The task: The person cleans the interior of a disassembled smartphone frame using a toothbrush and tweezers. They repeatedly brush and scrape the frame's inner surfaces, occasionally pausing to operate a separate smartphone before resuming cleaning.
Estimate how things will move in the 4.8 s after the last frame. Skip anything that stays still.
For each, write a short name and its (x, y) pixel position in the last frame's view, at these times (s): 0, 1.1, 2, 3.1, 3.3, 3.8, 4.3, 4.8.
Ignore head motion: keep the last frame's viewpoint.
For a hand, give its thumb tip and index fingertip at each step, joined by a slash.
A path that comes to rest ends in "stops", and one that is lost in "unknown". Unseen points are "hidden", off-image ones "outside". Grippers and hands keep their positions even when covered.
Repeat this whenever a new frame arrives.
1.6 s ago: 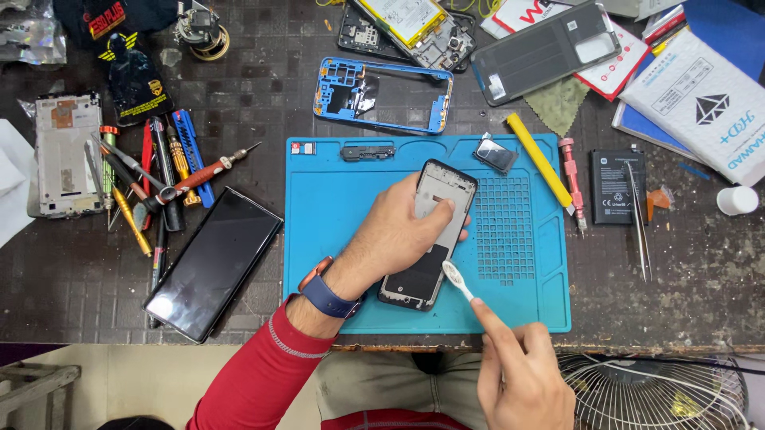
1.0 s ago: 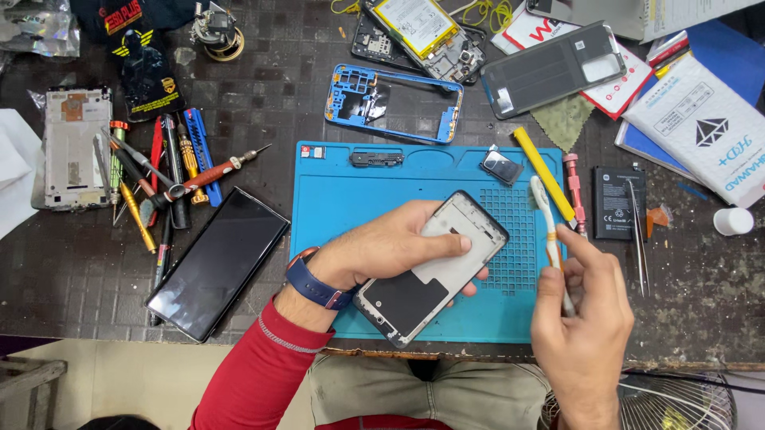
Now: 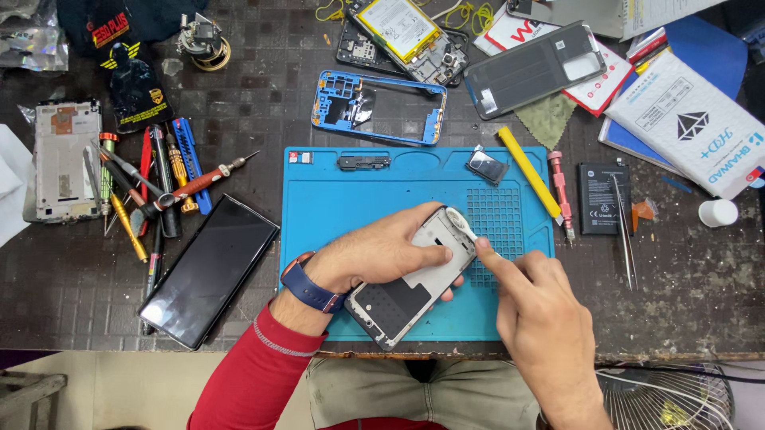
grey and black phone frame: (411, 278) (428, 296) (437, 230) (430, 227) (422, 224) (417, 217) (428, 231) (431, 236)
white and orange toothbrush: (490, 257) (517, 236) (507, 257) (486, 254) (512, 265) (484, 310) (482, 277) (481, 292)
left hand: (451, 256)/(462, 239) (425, 174)/(489, 253) (415, 284)/(487, 203) (459, 218)/(472, 211) (442, 206)/(461, 205) (401, 170)/(454, 201) (422, 179)/(463, 219) (428, 182)/(463, 225)
right hand: (507, 288)/(482, 246) (501, 253)/(489, 251) (482, 269)/(469, 256) (482, 265)/(482, 254) (494, 268)/(504, 255) (481, 327)/(486, 295) (479, 311)/(479, 267) (481, 327)/(478, 285)

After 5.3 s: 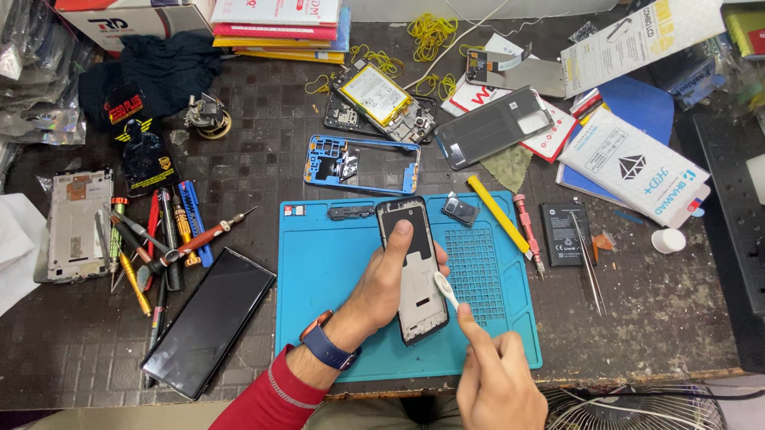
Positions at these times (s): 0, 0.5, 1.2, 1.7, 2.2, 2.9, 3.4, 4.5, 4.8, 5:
grey and black phone frame: (412, 271) (407, 265) (387, 254) (391, 255) (396, 257) (393, 257) (395, 255) (387, 256) (392, 254) (394, 254)
white and orange toothbrush: (469, 325) (491, 369) (437, 379) (437, 349) (436, 342) (480, 336) (435, 356) (465, 352) (441, 340) (442, 341)
left hand: (400, 223)/(440, 258) (371, 225)/(443, 250) (329, 234)/(422, 235) (336, 227)/(423, 234) (347, 232)/(431, 241) (344, 232)/(427, 237) (365, 233)/(429, 239) (352, 226)/(418, 234) (385, 247)/(417, 236) (389, 245)/(420, 237)
right hand: (471, 360)/(466, 314) (495, 389)/(493, 349) (451, 406)/(442, 359) (424, 353)/(427, 325) (422, 346)/(419, 332) (450, 340)/(450, 338) (423, 349)/(423, 323) (441, 347)/(447, 330) (428, 331)/(431, 316) (434, 332)/(432, 317)

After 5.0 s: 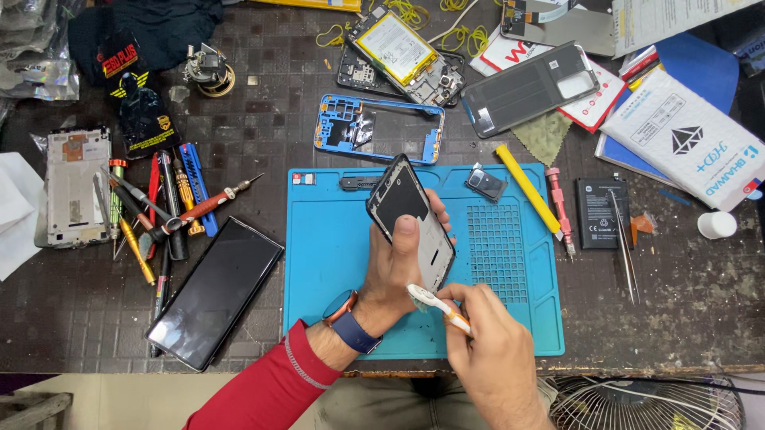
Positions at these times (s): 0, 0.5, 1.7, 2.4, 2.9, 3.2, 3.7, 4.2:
grey and black phone frame: (411, 229) (412, 228) (403, 220) (406, 222) (427, 235) (436, 248) (451, 264) (441, 264)
white and orange toothbrush: (457, 320) (452, 324) (466, 329) (449, 326) (555, 296) (560, 298) (566, 294) (549, 289)
left hand: (407, 220)/(440, 211) (415, 232)/(441, 213) (386, 205)/(432, 203) (388, 202)/(434, 209) (355, 186)/(474, 214) (361, 188)/(491, 235) (444, 235)/(476, 254) (458, 240)/(433, 264)
right hand: (449, 311)/(447, 295) (448, 311)/(444, 295) (443, 306)/(444, 288) (444, 314)/(446, 294) (535, 278)/(533, 280) (543, 268)/(549, 277) (551, 264)/(555, 272) (535, 266)/(541, 268)

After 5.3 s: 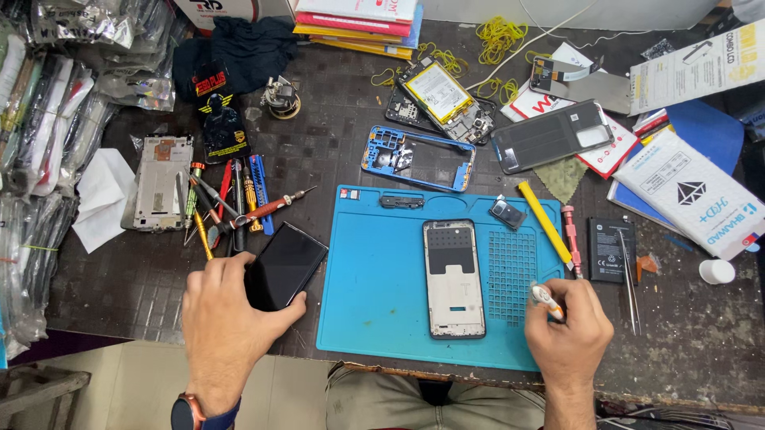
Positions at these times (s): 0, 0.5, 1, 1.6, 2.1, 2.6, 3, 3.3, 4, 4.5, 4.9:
black touchscreen smartphone: (273, 281) (265, 282) (290, 236) (286, 234) (280, 233) (277, 236) (281, 234) (283, 234) (272, 228) stops
left hand: (299, 300)/(249, 263) (295, 295)/(230, 271) (271, 258)/(287, 212) (274, 241)/(286, 201) (278, 250)/(277, 201) (296, 245)/(281, 212) (288, 251)/(282, 208) (303, 251)/(284, 207) (287, 264)/(262, 197) (284, 265)/(276, 203) (269, 246)/(266, 201)

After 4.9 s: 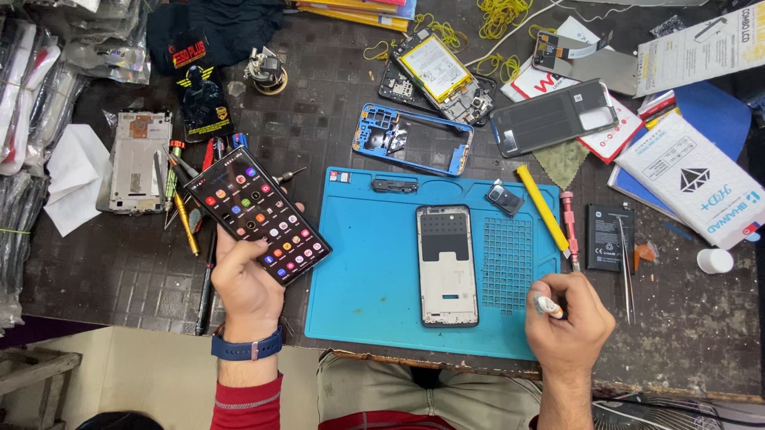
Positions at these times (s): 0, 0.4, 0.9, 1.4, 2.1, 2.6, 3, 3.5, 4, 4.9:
white and orange toothbrush: (556, 311) (556, 310) (556, 310) (555, 310) (558, 312) (556, 313) (511, 328) (395, 325) (347, 356) (314, 366)
black touchscreen smartphone: (258, 216) (261, 217) (260, 218) (249, 229) (276, 209) (286, 211) (294, 214) (278, 234) (281, 228) (273, 224)
left hand: (251, 232)/(248, 184) (260, 227)/(257, 188) (267, 216)/(258, 190) (248, 218)/(251, 201) (267, 258)/(271, 179) (314, 263)/(268, 176) (308, 261)/(283, 181) (289, 226)/(283, 210) (246, 217)/(289, 201) (228, 219)/(258, 189)
right hand: (540, 281)/(547, 287) (540, 280)/(548, 285) (542, 280)/(548, 285) (538, 280)/(547, 286) (542, 280)/(549, 287) (540, 283)/(547, 288) (491, 282)/(500, 281) (392, 288)/(378, 268) (343, 317)/(331, 293) (320, 334)/(298, 295)

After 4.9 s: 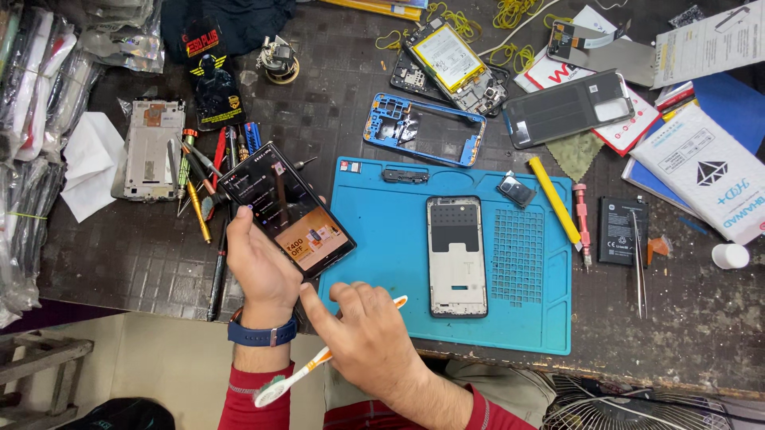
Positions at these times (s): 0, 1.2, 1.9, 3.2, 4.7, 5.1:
white and orange toothbrush: (327, 354) (333, 321) (338, 311) (345, 318) (503, 285) (488, 278)
black touchscreen smartphone: (287, 213) (289, 209) (288, 210) (292, 208) (89, 219) (76, 215)
left hand: (242, 207)/(272, 177) (245, 206)/(278, 172) (246, 207)/(278, 172) (249, 210)/(279, 173) (25, 250)/(25, 196) (25, 238)/(29, 192)
right hand: (333, 323)/(311, 284) (345, 298)/(313, 263) (363, 292)/(333, 245) (374, 299)/(345, 255) (480, 285)/(501, 264) (479, 276)/(489, 262)

